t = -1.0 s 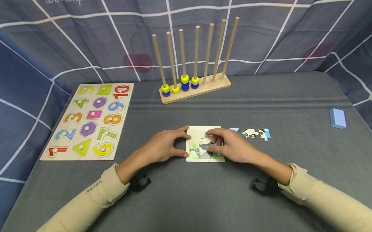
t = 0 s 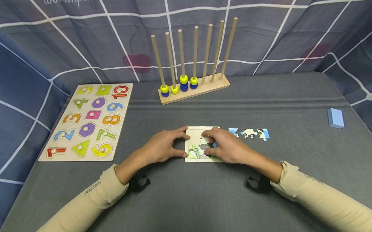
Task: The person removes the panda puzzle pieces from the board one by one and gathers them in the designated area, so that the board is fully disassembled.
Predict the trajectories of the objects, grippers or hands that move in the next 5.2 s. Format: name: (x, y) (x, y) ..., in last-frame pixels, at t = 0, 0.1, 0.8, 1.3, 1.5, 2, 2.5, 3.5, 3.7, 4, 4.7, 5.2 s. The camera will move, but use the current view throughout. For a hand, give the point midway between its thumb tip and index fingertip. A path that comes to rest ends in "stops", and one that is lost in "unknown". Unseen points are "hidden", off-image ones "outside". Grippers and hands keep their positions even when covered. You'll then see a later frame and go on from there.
black and white panda center puzzle piece: (203, 143) (203, 143) (203, 143) (203, 143) (203, 143) (203, 142) (210, 143) (245, 147) (250, 147) stops
right hand: (202, 146) (202, 145) (202, 145) (203, 143) (204, 143) (203, 141) (211, 142) (245, 147) (249, 148) (251, 148) stops

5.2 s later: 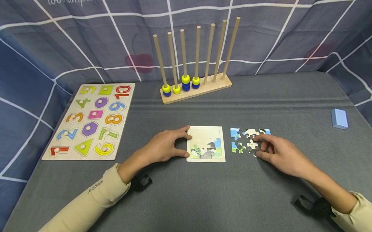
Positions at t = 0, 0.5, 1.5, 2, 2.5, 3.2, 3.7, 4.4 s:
right hand: (255, 148) (257, 150) (254, 147) (232, 148) (214, 146) (212, 148) (213, 147) (213, 144)

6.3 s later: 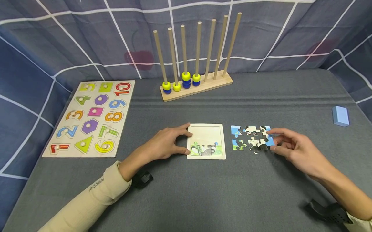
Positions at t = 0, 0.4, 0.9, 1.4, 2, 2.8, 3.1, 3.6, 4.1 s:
right hand: (269, 142) (273, 145) (275, 144) (275, 144) (274, 145) (271, 143) (256, 146) (219, 150) (198, 148)

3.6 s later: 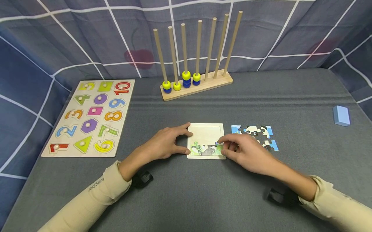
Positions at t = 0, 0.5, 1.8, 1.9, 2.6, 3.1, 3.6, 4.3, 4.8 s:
green bamboo corner puzzle piece: (196, 150) (196, 150) (196, 150) (196, 150) (196, 150) (196, 150) (205, 153) (234, 158) (240, 160)
right hand: (219, 149) (199, 148) (197, 150) (197, 150) (197, 148) (197, 146) (208, 150) (236, 156) (240, 159)

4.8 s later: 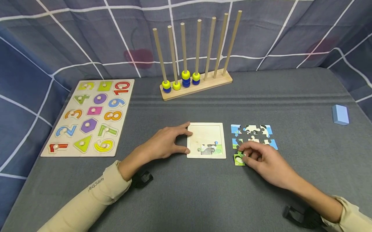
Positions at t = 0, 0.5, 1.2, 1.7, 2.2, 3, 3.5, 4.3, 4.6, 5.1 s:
right hand: (240, 158) (239, 159) (239, 160) (239, 160) (236, 154) (208, 148) stops

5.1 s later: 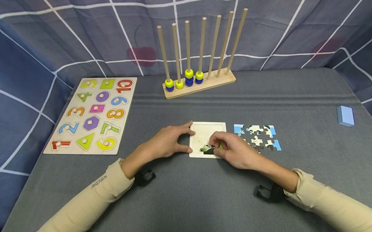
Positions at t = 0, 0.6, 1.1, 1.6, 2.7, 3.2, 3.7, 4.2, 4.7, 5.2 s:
black and green edge puzzle piece: (208, 150) (210, 148) (219, 149) (238, 152) (259, 162) (258, 161) (259, 161) (258, 161) (258, 161) hidden
right hand: (212, 150) (213, 147) (224, 147) (242, 151) (263, 161) (262, 163) (262, 162) (262, 162) (256, 159) (234, 151)

